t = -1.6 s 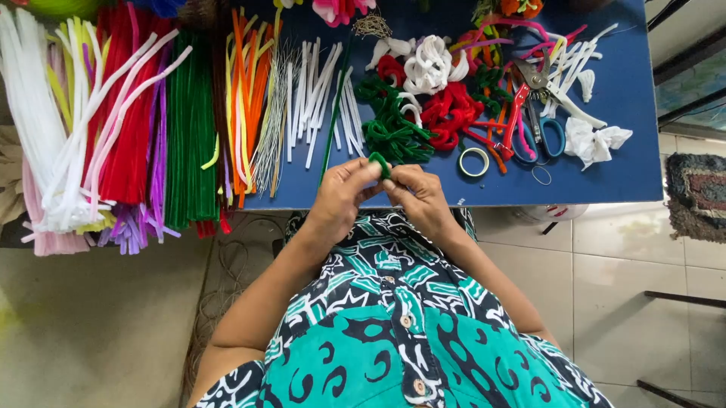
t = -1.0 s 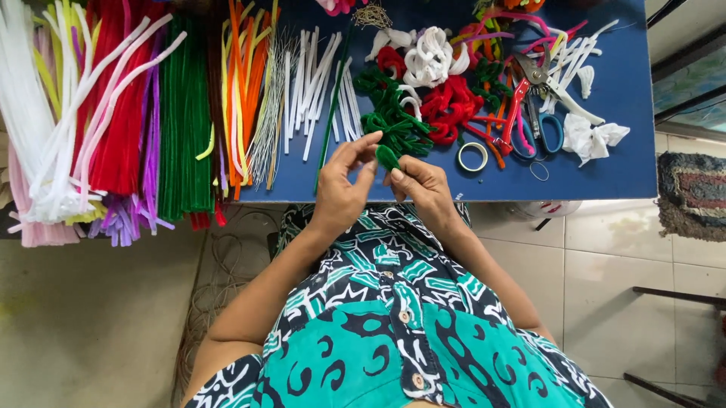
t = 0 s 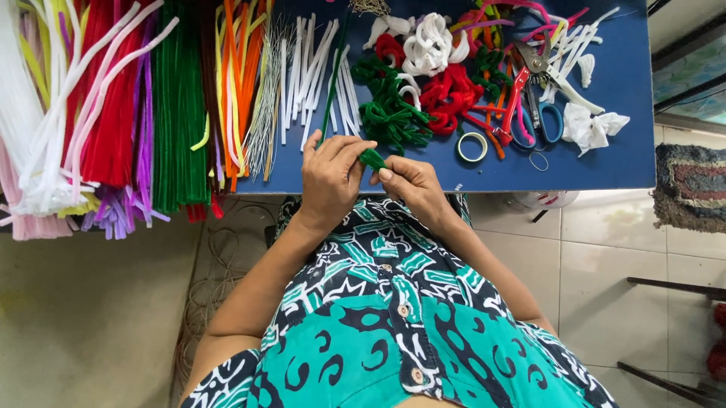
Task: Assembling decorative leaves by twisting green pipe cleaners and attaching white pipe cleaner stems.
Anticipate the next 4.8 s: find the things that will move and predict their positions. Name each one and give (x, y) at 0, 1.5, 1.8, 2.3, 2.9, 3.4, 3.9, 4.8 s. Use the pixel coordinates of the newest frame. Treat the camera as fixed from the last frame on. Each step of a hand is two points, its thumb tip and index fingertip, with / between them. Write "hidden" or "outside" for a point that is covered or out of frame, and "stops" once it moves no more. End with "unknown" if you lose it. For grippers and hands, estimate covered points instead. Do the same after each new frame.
green pipe cleaner: (335, 74) (336, 76) (362, 65) (359, 78) (383, 73) (390, 71) (390, 70) (384, 95)
left hand: (366, 153)/(375, 143) (322, 114)/(315, 119) (325, 110)/(321, 112) (349, 121)/(361, 113) (385, 88)/(387, 76) (374, 116)/(380, 103) (385, 126)/(388, 122) (365, 137)/(366, 137)
right hand: (379, 168)/(379, 190) (416, 110)/(416, 93) (410, 73)/(411, 27) (403, 94)/(404, 106) (373, 115)/(372, 125) (379, 93)/(379, 100) (375, 94)/(374, 98) (415, 75)/(416, 79)

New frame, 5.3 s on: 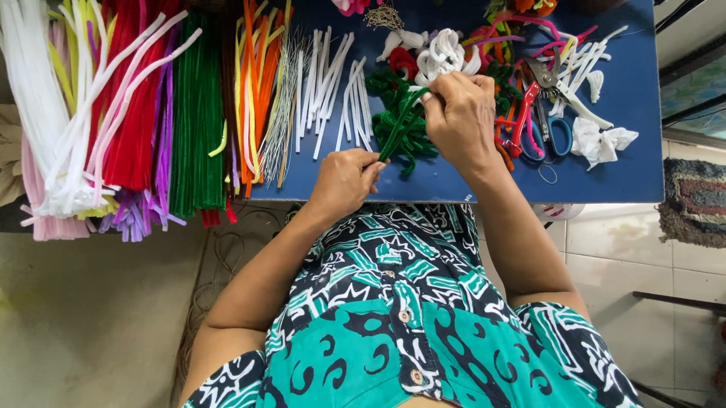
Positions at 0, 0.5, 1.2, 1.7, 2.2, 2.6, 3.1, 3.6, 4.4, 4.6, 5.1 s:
green pipe cleaner: (402, 122) (404, 124) (403, 133) (387, 174) (388, 191) (388, 188) (389, 154) (392, 153) (404, 156) (402, 156) (404, 169)
left hand: (385, 166)/(385, 163) (387, 166)/(388, 163) (405, 160)/(403, 141) (407, 150)/(412, 161) (414, 178)/(412, 191) (412, 175)/(413, 189) (398, 135)/(408, 133) (397, 148)/(409, 140) (401, 164)/(408, 163) (395, 166)/(402, 166) (395, 176)/(402, 181)
right hand: (427, 94)/(430, 98) (433, 96)/(433, 103) (421, 109)/(422, 111) (417, 133)/(407, 122) (425, 163)/(421, 165) (425, 159)/(416, 165) (400, 156)/(391, 160) (391, 162)/(398, 180) (409, 140)/(404, 138) (410, 139)/(406, 138) (430, 161)/(426, 148)

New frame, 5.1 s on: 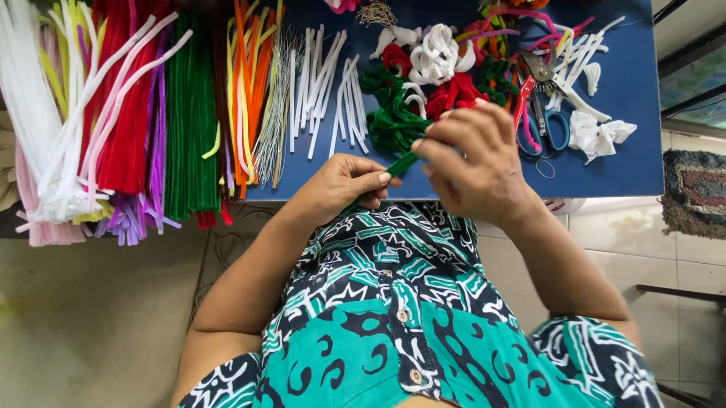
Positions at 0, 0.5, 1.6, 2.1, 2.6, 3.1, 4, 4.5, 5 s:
green pipe cleaner: (397, 169) (400, 196) (411, 161) (405, 152) (397, 141) (406, 136) (384, 155) (378, 156) (381, 160)
left hand: (389, 176)/(396, 181) (403, 198)/(404, 206) (398, 162)/(409, 148) (404, 155)/(394, 153) (392, 148)/(397, 148) (398, 153)/(397, 154) (376, 145)/(383, 144) (375, 140)/(393, 134) (378, 139)/(392, 132)
right hand: (422, 161)/(418, 148) (423, 181)/(427, 189) (413, 162)/(410, 176) (412, 153)/(406, 164) (406, 157)/(397, 171) (400, 163)/(393, 178) (389, 156)/(387, 157) (388, 155)/(386, 167) (383, 154)/(384, 169)

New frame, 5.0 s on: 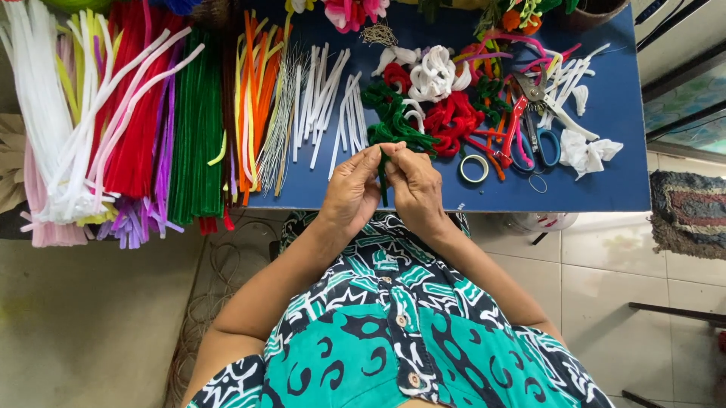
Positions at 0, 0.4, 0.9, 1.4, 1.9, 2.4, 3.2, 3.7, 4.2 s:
green pipe cleaner: (382, 167) (378, 158) (381, 150) (381, 160) (383, 157) (384, 157) (380, 160) (382, 157) (385, 165)
left hand: (380, 147)/(393, 140) (377, 146)/(387, 134) (384, 158)/(386, 148) (380, 153)/(380, 147) (383, 153)/(385, 147) (383, 156)/(385, 153) (383, 157)/(377, 154) (382, 156)/(378, 149) (382, 171)/(384, 153)
right hand: (385, 160)/(385, 175) (380, 157)/(375, 168) (388, 155)/(384, 177) (389, 158)/(376, 173) (388, 158)/(385, 176) (390, 162)/(384, 177) (394, 169)/(384, 176) (397, 167)/(390, 177) (391, 175)/(392, 174)

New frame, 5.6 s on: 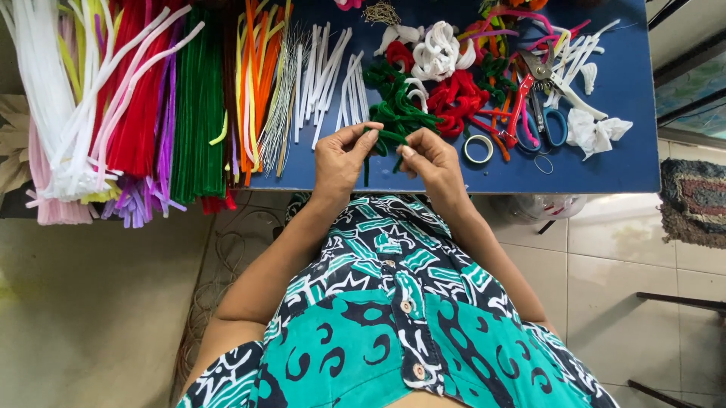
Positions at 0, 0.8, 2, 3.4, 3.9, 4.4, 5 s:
green pipe cleaner: (386, 137) (385, 144) (374, 139) (382, 126) (389, 138) (385, 141) (395, 151)
left hand: (375, 133)/(380, 124) (382, 135)/(386, 125) (356, 125)/(361, 117) (367, 136)/(362, 119) (379, 144)/(376, 131) (378, 143)/(376, 133) (390, 157)/(388, 148)
right hand: (405, 150)/(401, 150) (395, 148)/(392, 152) (403, 151)/(409, 155) (438, 129)/(429, 128) (403, 139)/(392, 148) (384, 161)/(392, 174) (408, 138)/(393, 127)

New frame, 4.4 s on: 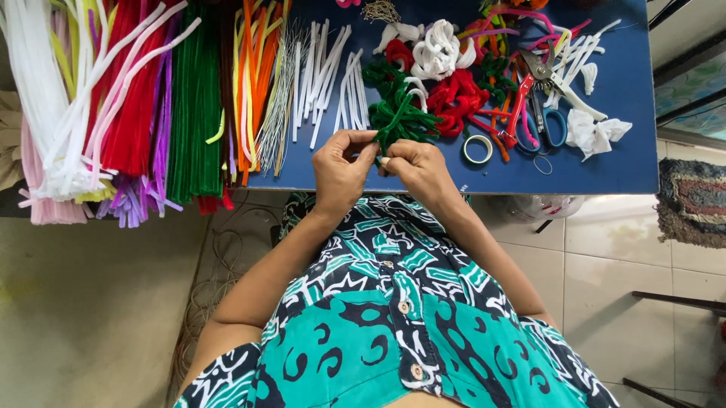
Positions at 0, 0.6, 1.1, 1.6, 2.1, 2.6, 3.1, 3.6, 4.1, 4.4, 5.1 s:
green pipe cleaner: (383, 141) (394, 150) (407, 151) (411, 151) (406, 157) (395, 150) (386, 154) (390, 152) (388, 144) (386, 137) (402, 150)
left hand: (377, 143)/(375, 133) (388, 156)/(387, 147) (393, 162)/(393, 153) (395, 164)/(395, 151) (387, 169)/(392, 156) (380, 154)/(390, 147) (378, 147)/(380, 148) (385, 150)/(386, 143) (384, 141)/(383, 129) (396, 151)/(399, 140) (403, 165)/(409, 165)
right hand: (383, 161)/(391, 173) (407, 137)/(392, 126) (429, 117)/(425, 127) (434, 115)/(428, 127) (428, 136)/(410, 113) (412, 150)/(414, 154) (406, 151)/(401, 152) (396, 155)/(399, 170) (402, 153)/(394, 163) (393, 155)/(386, 169) (406, 150)/(408, 156)

